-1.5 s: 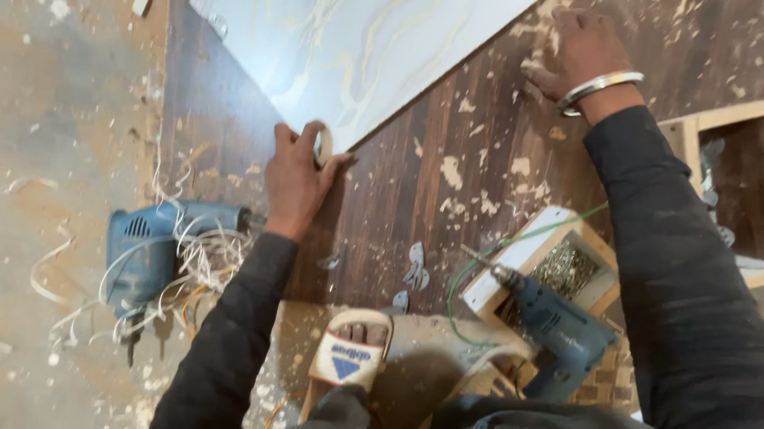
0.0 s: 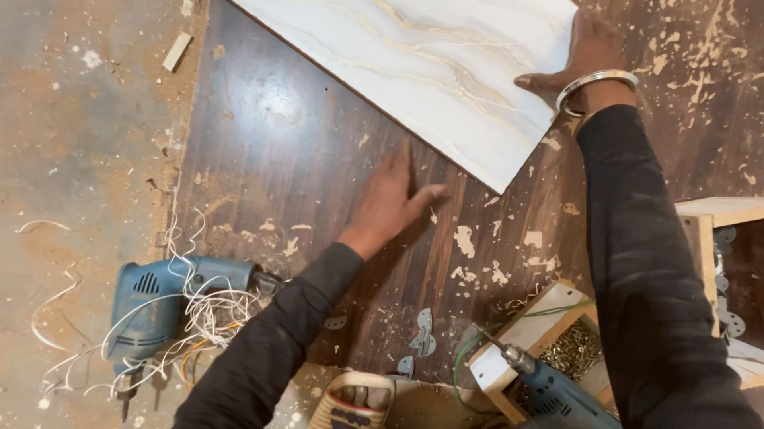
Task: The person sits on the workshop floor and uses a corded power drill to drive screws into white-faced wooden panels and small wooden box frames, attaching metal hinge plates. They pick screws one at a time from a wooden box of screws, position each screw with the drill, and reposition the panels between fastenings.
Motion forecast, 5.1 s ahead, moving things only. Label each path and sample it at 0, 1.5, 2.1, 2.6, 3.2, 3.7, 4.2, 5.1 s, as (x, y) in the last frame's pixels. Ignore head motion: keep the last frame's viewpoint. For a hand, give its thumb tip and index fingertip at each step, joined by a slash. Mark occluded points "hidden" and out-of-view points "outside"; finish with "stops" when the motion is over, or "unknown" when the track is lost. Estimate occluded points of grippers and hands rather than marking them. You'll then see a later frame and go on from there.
white marble-patterned panel: (436, 66) (447, 285) stops
blue DongCheng drill with green cord: (559, 400) (559, 400) (572, 397) (639, 422) (664, 417) (644, 409) (636, 402) (614, 366)
half-round metal hinge plate: (425, 319) (425, 319) (432, 330) (475, 310) (498, 302) (502, 301) stops
left hand: (446, 187)/(405, 130) (374, 311)/(374, 299) (413, 333)/(437, 319) (466, 320)/(462, 309) (493, 308)/(495, 295) (496, 304)/(494, 297) (496, 304)/(493, 297) (497, 312)/(495, 303)
right hand: (508, 81)/outside (638, 416)/(663, 399) outside/(590, 424) outside outside outside/(700, 416) outside/(698, 406) (638, 413)/(645, 341)

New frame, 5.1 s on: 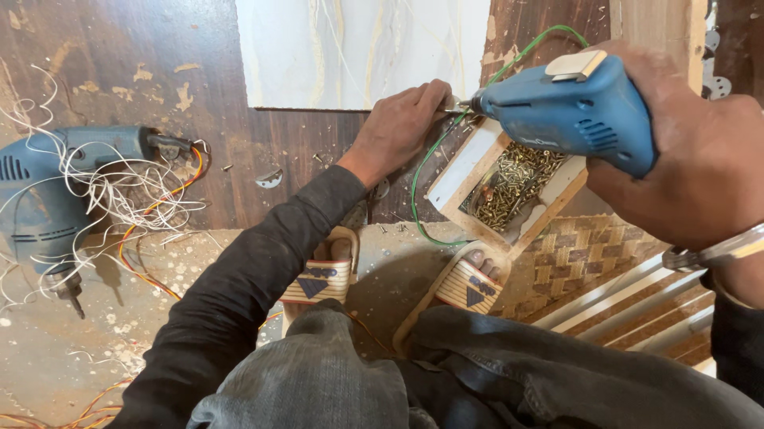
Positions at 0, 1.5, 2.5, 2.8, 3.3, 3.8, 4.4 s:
blue DongCheng drill with green cord: (567, 111) (557, 128) (656, 171) (692, 186) (624, 199) (612, 166) (573, 149)
small metal screw: hidden hidden hidden hidden (440, 87) (446, 93) (432, 106)
left hand: (446, 113)/(441, 101) (444, 112)/(433, 99) (400, 84)/(420, 91) (422, 76)/(442, 54) (432, 71)/(443, 83) (448, 84)/(447, 89) (424, 114)/(448, 103)
right hand: (590, 149)/(597, 41) (576, 163)/(590, 67) (690, 220)/(743, 167) (650, 249)/(686, 205) (604, 225)/(660, 188) (606, 202)/(660, 145) (570, 174)/(615, 94)

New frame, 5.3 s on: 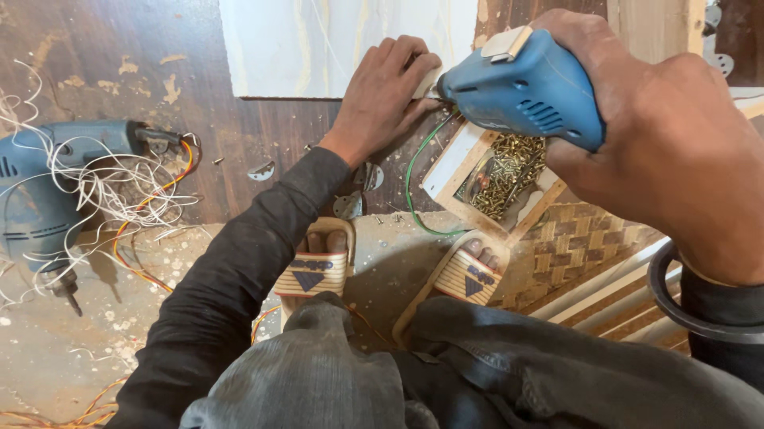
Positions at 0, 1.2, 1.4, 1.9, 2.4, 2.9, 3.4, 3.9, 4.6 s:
blue DongCheng drill with green cord: (525, 92) hidden hidden (646, 223) (695, 219) (587, 178) (559, 161) (543, 158) (542, 102)
left hand: (441, 107)/(434, 64) (459, 117)/(465, 79) (467, 115)/(469, 103) (441, 256)/(461, 241) (437, 211)/(436, 208) (442, 220)/(450, 206) (432, 217)/(442, 204) (427, 169)/(431, 159) (439, 103)/(435, 86)
right hand: (561, 132)/(547, 17) (731, 258)/outside (732, 295)/outside (616, 257)/(626, 237) (658, 281)/(676, 244) (583, 217)/(620, 170) (562, 195)/(601, 141) (549, 187)/(580, 119) (563, 144)/(563, 54)

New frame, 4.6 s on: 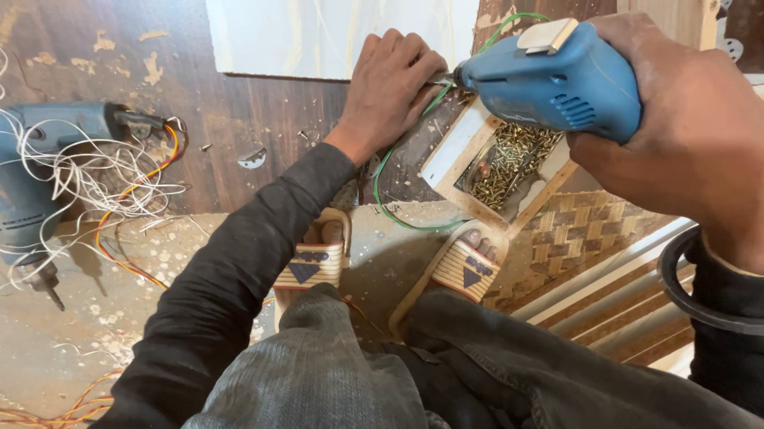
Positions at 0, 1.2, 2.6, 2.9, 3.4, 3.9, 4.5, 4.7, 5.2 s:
blue DongCheng drill with green cord: (553, 83) (557, 98) (533, 103) (575, 107) (710, 191) (698, 190) (695, 204) (693, 204) (634, 214)
small metal screw: hidden hidden hidden hidden hidden hidden hidden (554, 171) (441, 75)
left hand: (440, 86)/(437, 68) (453, 106)/(443, 70) (456, 124)/(444, 63) (465, 132)/(443, 66) (497, 160)/(513, 146) (498, 162)/(495, 143) (528, 180)/(539, 176) (543, 168)/(556, 177) (433, 78)/(451, 65)
right hand: (574, 129)/(578, 31) (560, 167)/(574, 55) (559, 156)/(574, 59) (570, 158)/(609, 67) (713, 271)/(691, 236) (674, 262)/(676, 230) (675, 258)/(696, 226) (675, 265)/(697, 228) (622, 268)/(623, 235)

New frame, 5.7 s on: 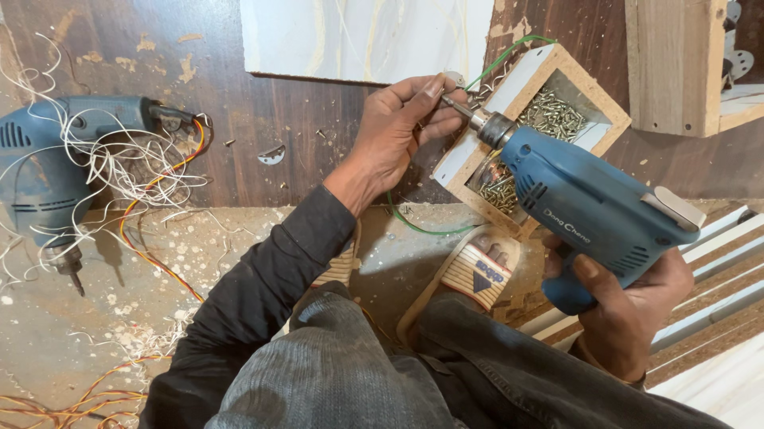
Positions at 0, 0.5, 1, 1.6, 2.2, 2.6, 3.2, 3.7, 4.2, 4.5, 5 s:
blue DongCheng drill with green cord: (587, 203) (586, 205) (589, 193) (573, 188) (581, 174) (532, 143) (454, 105) (422, 93) (418, 89) (414, 91) (465, 120)
half-round metal hinge plate: (381, 162) (381, 162) (381, 162) (375, 149) (368, 135) (311, 63) (281, 59) (280, 56) (282, 56) (277, 57) (289, 50)
small metal screw: (441, 95) (434, 92) (440, 73) (411, 72) (416, 57) (352, 62) (295, 57) (273, 64) (280, 60) (272, 66) hidden
left hand: (433, 86)/(448, 83) (428, 93)/(448, 84) (394, 142)/(402, 141) (377, 176)/(386, 168) (374, 145)/(356, 138) (325, 82)/(310, 61) (280, 67)/(270, 59) (288, 68)/(270, 59) (290, 68)/(272, 60) (287, 67)/(268, 58) (311, 68)/(283, 29)
right hand: (579, 251)/(594, 215) (573, 255)/(582, 217) (576, 240)/(575, 206) (554, 233)/(562, 210) (559, 225)/(570, 192) (514, 194)/(524, 165) (453, 151)/(479, 104) (427, 142)/(444, 97) (429, 137)/(443, 71) (425, 139)/(441, 62) (462, 169)/(484, 125)

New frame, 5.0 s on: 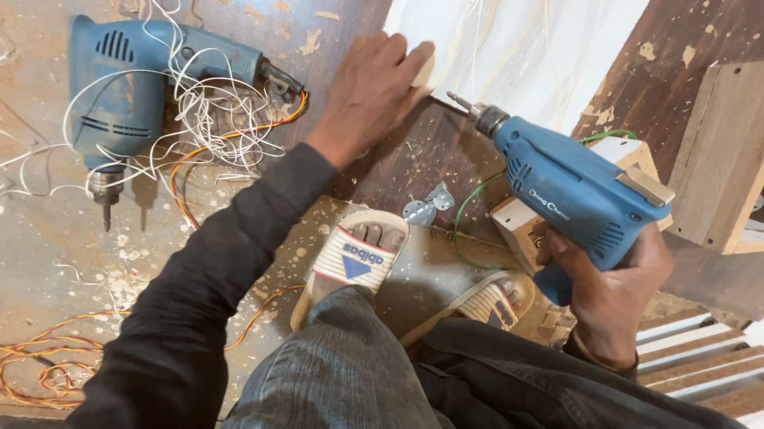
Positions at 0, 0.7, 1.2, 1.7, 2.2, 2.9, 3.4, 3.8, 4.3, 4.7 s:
blue DongCheng drill with green cord: (573, 191) (572, 207) (569, 203) (569, 206) (579, 173) (544, 153) (537, 151) (535, 146) (480, 88) (474, 81)
half-round metal hinge plate: (424, 72) (396, 55) (396, 55) (396, 55) (396, 55) (401, 68) stops
small metal screw: hidden hidden (429, 94) (425, 85) (433, 55) (418, 70) (413, 78) (410, 78) hidden hidden
left hand: (424, 90)/(421, 50) (425, 68)/(426, 93) (421, 93)/(435, 86) (419, 82)/(439, 84) (419, 64)/(438, 78) (391, 77)/(386, 68) (394, 77)/(391, 67) (396, 78)/(390, 69) (393, 80)/(389, 68) (390, 78)/(392, 66)
right hand: (559, 231)/(587, 200) (556, 246)/(575, 218) (552, 245)/(568, 217) (546, 251)/(560, 218) (558, 219)/(573, 185) (531, 195)/(563, 156) (526, 197)/(561, 168) (534, 192)/(572, 141) (522, 138)/(510, 38) (518, 125)/(488, 16)

